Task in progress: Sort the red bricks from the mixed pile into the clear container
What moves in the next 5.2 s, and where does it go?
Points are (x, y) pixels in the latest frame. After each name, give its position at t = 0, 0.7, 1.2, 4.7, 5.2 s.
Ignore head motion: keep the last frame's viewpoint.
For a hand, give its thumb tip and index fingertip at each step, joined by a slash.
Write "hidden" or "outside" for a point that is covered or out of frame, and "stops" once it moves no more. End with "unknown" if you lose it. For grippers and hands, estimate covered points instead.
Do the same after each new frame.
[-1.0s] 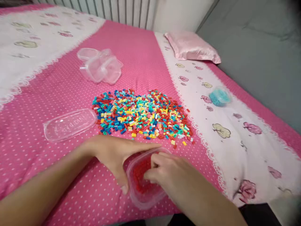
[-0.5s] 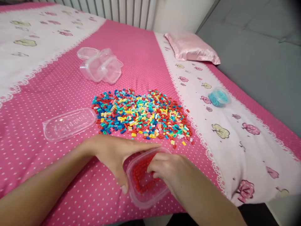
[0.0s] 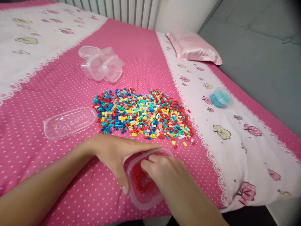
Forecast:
clear container with red bricks: (149, 178) (149, 181) (148, 180) (149, 170) (147, 181)
left hand: (127, 198)/(164, 152) (119, 208)/(168, 154) (120, 206)/(166, 150) (119, 196)/(156, 146) (119, 213)/(166, 157)
right hand: (147, 170)/(143, 172) (154, 170)/(142, 176) (152, 168)/(140, 169) (191, 136)/(190, 135) (160, 165)/(150, 171)

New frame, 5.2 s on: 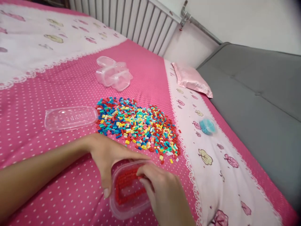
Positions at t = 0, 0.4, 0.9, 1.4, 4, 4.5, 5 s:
left hand: (102, 214)/(154, 170) (121, 212)/(152, 158) (95, 218)/(154, 173) (99, 213)/(154, 170) unknown
right hand: (146, 177)/(137, 180) (143, 182)/(135, 187) (142, 181)/(133, 187) (143, 180)/(133, 189) (179, 155)/(174, 151) (177, 152)/(173, 149) (171, 149)/(165, 148)

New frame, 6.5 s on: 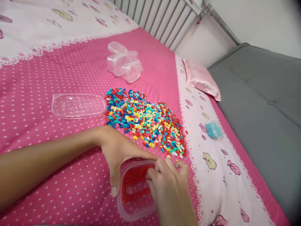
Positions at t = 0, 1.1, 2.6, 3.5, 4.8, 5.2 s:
clear container with red bricks: (139, 189) hidden (140, 191) (140, 190) (139, 179) (140, 180)
right hand: (153, 171)/(149, 182) (154, 170)/(148, 180) (153, 169)/(148, 181) (151, 168)/(147, 180) (195, 156)/(188, 154) (178, 154)/(173, 152)

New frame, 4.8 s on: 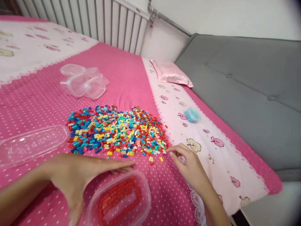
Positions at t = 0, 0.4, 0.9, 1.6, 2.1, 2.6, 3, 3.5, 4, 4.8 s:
clear container with red bricks: (119, 201) (120, 202) (120, 202) (120, 202) (124, 209) (123, 210) (126, 204) (125, 199) (129, 200) (132, 206)
left hand: outside/(129, 165) (109, 175)/(125, 155) (100, 154)/(104, 152) outside/(95, 198) outside/(103, 198) outside/(101, 203) outside/(100, 201) (108, 222)/(101, 193) (115, 221)/(105, 195) outside/(113, 201)
right hand: (172, 151)/(166, 152) (159, 155)/(153, 156) (155, 165)/(153, 170) (142, 193)/(131, 193) (133, 190)/(131, 194) (136, 190)/(132, 194) (151, 179)/(146, 179) (160, 159)/(155, 157) (155, 184)/(150, 183) (146, 188)/(141, 194)

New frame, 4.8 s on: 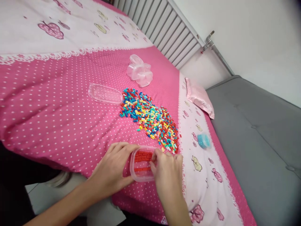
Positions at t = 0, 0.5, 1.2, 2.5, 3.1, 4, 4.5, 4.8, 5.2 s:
clear container with red bricks: (146, 164) (146, 164) (147, 164) (144, 161) (143, 160) (142, 160) (141, 161) (141, 161) (145, 152)
left hand: (135, 170)/(140, 151) (135, 170)/(140, 151) (135, 169)/(140, 150) (134, 168)/(138, 148) (131, 166)/(136, 146) (131, 164)/(136, 145) (132, 166)/(136, 145) (132, 166)/(138, 146) (130, 155)/(141, 133)
right hand: (157, 160)/(153, 161) (160, 162)/(153, 162) (162, 163)/(151, 165) (142, 163)/(134, 162) (166, 166)/(156, 159) (168, 166)/(158, 161) (152, 166)/(143, 166) (158, 169)/(147, 164) (160, 161)/(163, 147)

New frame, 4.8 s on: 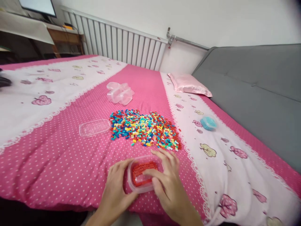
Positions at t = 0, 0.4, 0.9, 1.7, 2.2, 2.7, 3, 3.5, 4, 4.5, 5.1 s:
clear container with red bricks: (145, 174) (145, 163) (142, 158) stops
left hand: (137, 182)/(134, 161) (133, 172)/(133, 149) (123, 143)/(128, 137) (129, 131)/(130, 133) (131, 147)/(134, 145) (132, 151)/(135, 139) (139, 178)/(134, 142) (139, 168)/(136, 144) stops
right hand: (155, 175)/(145, 175) (159, 167)/(157, 152) (148, 168)/(154, 147) (154, 166)/(156, 147) (139, 150)/(134, 146) (141, 152)/(137, 152) (143, 160)/(139, 161) (140, 160)/(138, 163) (140, 160)/(140, 162) (138, 159)/(138, 162) (145, 164)/(138, 166)

